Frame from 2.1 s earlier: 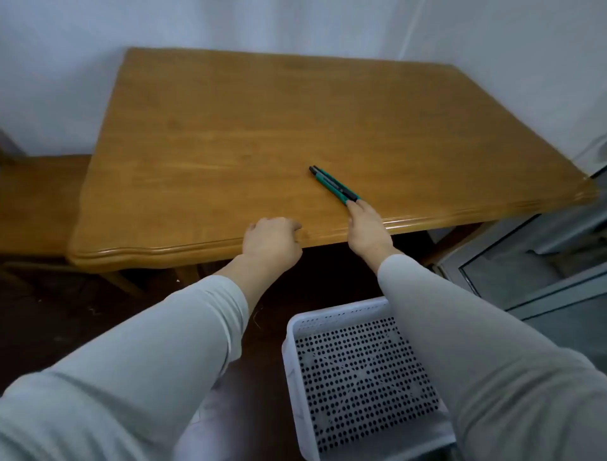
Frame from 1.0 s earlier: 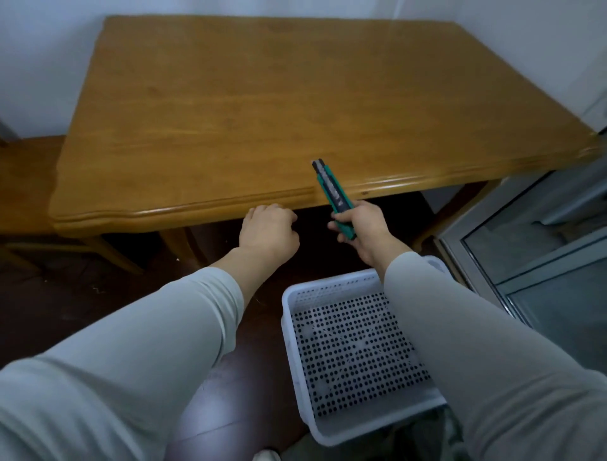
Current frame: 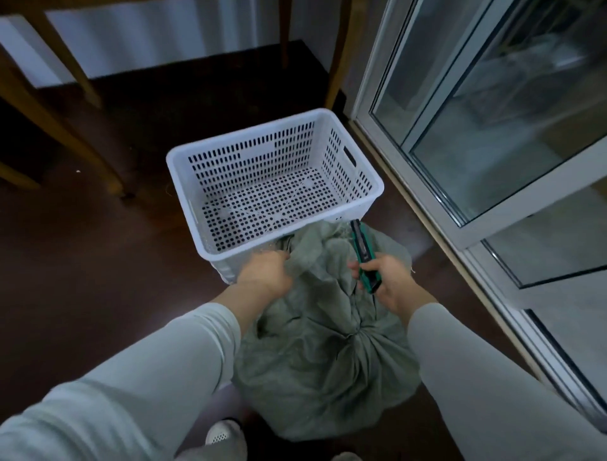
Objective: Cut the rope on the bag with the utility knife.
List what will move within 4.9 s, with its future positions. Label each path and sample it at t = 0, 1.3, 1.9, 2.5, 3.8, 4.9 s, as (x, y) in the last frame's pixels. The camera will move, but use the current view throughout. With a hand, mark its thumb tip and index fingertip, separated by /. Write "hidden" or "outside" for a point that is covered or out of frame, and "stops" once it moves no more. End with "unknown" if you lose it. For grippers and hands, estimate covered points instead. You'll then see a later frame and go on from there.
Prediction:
green utility knife: (365, 256) (369, 283) (351, 289) (353, 299) (342, 305) (345, 307)
green woven sack: (327, 337) (317, 317) (314, 321) (318, 326) (309, 333) (311, 343)
left hand: (288, 275)/(288, 255) (328, 294)/(329, 274) (327, 310)/(332, 288) (338, 322)/(340, 288) (325, 324)/(319, 314) (333, 337)/(327, 324)
right hand: (361, 269)/(357, 259) (360, 295)/(368, 279) (333, 305)/(348, 289) (356, 295)/(350, 298) (329, 324)/(336, 305) (331, 319)/(340, 311)

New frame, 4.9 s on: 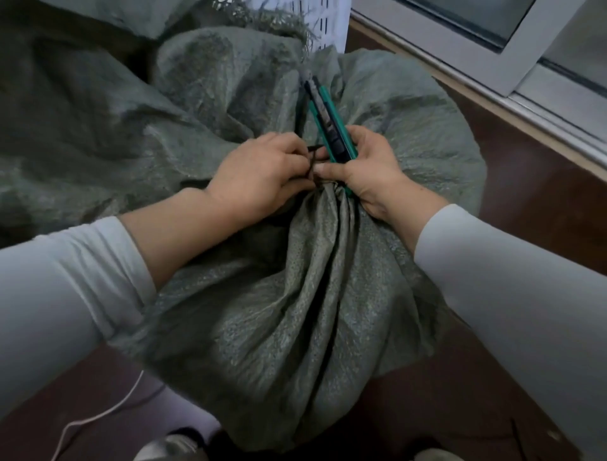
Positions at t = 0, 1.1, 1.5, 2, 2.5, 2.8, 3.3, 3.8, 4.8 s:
green utility knife: (332, 128) (317, 142) (316, 144) (347, 144) (329, 181) (334, 166) (327, 148) (323, 142) (311, 135)
green woven sack: (280, 228) (279, 228) (280, 227) (274, 223) (269, 218) (269, 210) (274, 209) (280, 209) (273, 209)
thin black tie cord: (313, 162) (294, 166) (296, 161) (288, 161) (292, 149) (297, 126) (288, 101) (286, 92) (275, 90)
left hand: (318, 187)/(303, 180) (303, 186)/(300, 175) (301, 166)/(288, 174) (297, 167)/(292, 167) (292, 137)/(285, 146) (293, 115)/(286, 122) (291, 92)/(298, 124) (292, 90)/(291, 123) (283, 84)/(283, 116)
right hand: (311, 171)/(325, 140) (301, 189)/(317, 157) (304, 187)/(315, 158) (340, 132)/(330, 140) (324, 178)/(317, 175) (329, 158)/(325, 123) (319, 168)/(336, 106) (313, 178)/(327, 114) (303, 181)/(322, 114)

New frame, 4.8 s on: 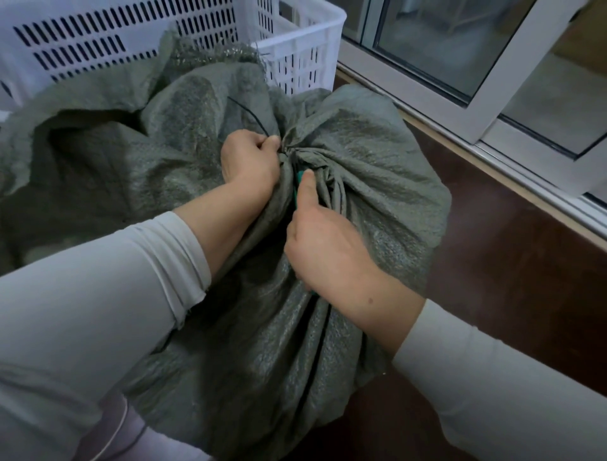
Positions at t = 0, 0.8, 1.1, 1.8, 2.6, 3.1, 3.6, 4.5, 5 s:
green utility knife: (300, 179) (305, 172) (303, 172) (297, 175) (347, 175) (361, 170) (329, 191) (315, 197) (310, 192)
thin black tie cord: (268, 135) (273, 135) (271, 135) (265, 139) (281, 156) (299, 177) (298, 164) (291, 157) (292, 152)
left hand: (275, 131)/(274, 157) (278, 130)/(278, 153) (275, 130)/(275, 154) (270, 135)/(270, 151) (278, 148)/(279, 159) (302, 202)/(302, 180) (305, 185)/(301, 171) (303, 163)/(297, 169) (295, 157)/(292, 166)
right hand: (292, 220)/(310, 160) (297, 214)/(315, 154) (292, 219)/(313, 155) (291, 218)/(307, 155) (311, 186)/(340, 174) (325, 182)/(354, 172) (317, 184)/(313, 187) (311, 211)/(323, 165) (301, 214)/(316, 164)

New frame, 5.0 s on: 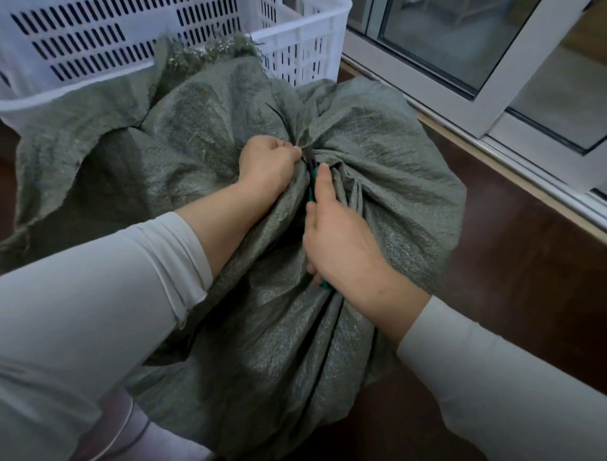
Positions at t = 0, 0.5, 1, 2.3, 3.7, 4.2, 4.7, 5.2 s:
green utility knife: (314, 185) (309, 170) (308, 173) (312, 212) (341, 212) (379, 127) (366, 156) (364, 205)
green woven sack: (270, 242) (267, 238) (267, 241) (262, 241) (267, 240) (271, 240) (280, 242) (283, 245)
thin black tie cord: (295, 144) (291, 136) (284, 133) (264, 142) (301, 143) (308, 147) (318, 167) (318, 168)
left hand: (298, 150)/(295, 158) (291, 136)/(293, 146) (286, 139)/(288, 153) (271, 141)/(269, 152) (314, 165)/(314, 154) (317, 169)/(320, 152) (324, 204)/(345, 159) (332, 196)/(338, 178)
right hand: (304, 207)/(319, 156) (297, 213)/(313, 157) (303, 201)/(314, 152) (305, 211)/(302, 162) (348, 177)/(322, 209) (351, 132)/(362, 154) (330, 169)/(341, 176) (378, 168)/(360, 198)

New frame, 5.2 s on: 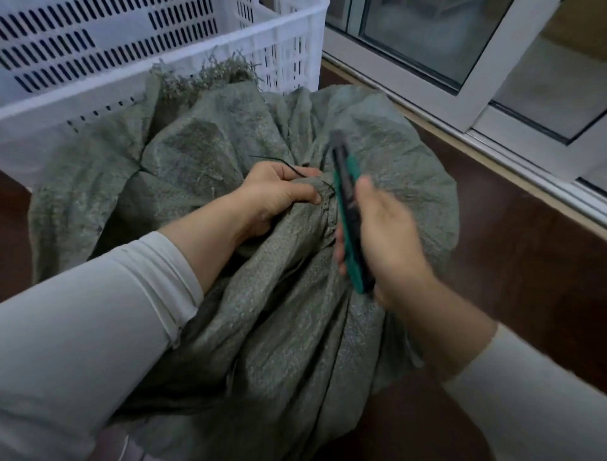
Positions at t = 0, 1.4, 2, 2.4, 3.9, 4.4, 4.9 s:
green utility knife: (351, 214) (340, 223) (339, 251) (384, 173) (361, 211) (360, 219) (360, 222)
thin black tie cord: (302, 175) (293, 171) (280, 180) (303, 173) (315, 158) (325, 165) (332, 163)
left hand: (319, 203)/(324, 184) (312, 173)/(304, 170) (305, 181)/(298, 179) (315, 189)/(308, 178) (320, 172)/(316, 162) (321, 173)/(320, 164) (326, 163)/(325, 158)
right hand: (364, 174)/(347, 206) (342, 231)/(344, 250) (339, 245)/(351, 269) (353, 178)/(366, 183) (353, 204)/(367, 193) (346, 227)/(374, 212) (340, 229)/(362, 214)

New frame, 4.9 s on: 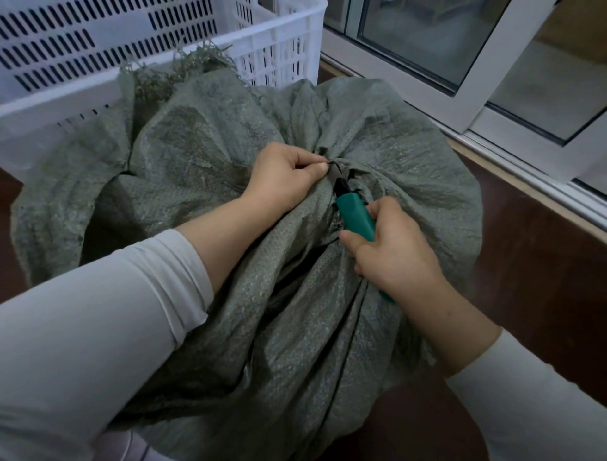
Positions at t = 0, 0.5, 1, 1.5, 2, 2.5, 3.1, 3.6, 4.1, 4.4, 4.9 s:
green utility knife: (357, 219) (363, 238) (363, 240) (355, 223) (358, 223) (351, 215) (360, 221) (359, 218) (352, 216) (397, 88) (386, 184)
green woven sack: (270, 247) (269, 246) (270, 249) (273, 247) (271, 251) (269, 247) (269, 248) (269, 247) (272, 249) (285, 285) (286, 263)
thin black tie cord: (329, 161) (326, 162) (325, 164) (327, 164) (326, 166) (320, 166) (322, 171) (321, 169) (320, 169) (339, 218) (330, 184)
left hand: (323, 161)/(322, 156) (320, 166)/(325, 156) (324, 166)/(324, 159) (322, 167)/(324, 161) (327, 170)/(325, 165) (318, 173)/(318, 166) (323, 178)/(324, 169) (322, 180)/(319, 172) (321, 175)/(320, 175) (345, 224)/(343, 223) (334, 196)/(335, 203)
right hand: (336, 226)/(358, 211) (338, 239)/(346, 243) (337, 237)/(342, 238) (337, 231)/(353, 221) (345, 228)/(359, 212) (340, 215)/(355, 224) (350, 223)/(364, 223) (350, 219)/(361, 216) (340, 215)/(357, 224) (369, 92)/(373, 104) (354, 210)/(368, 193)

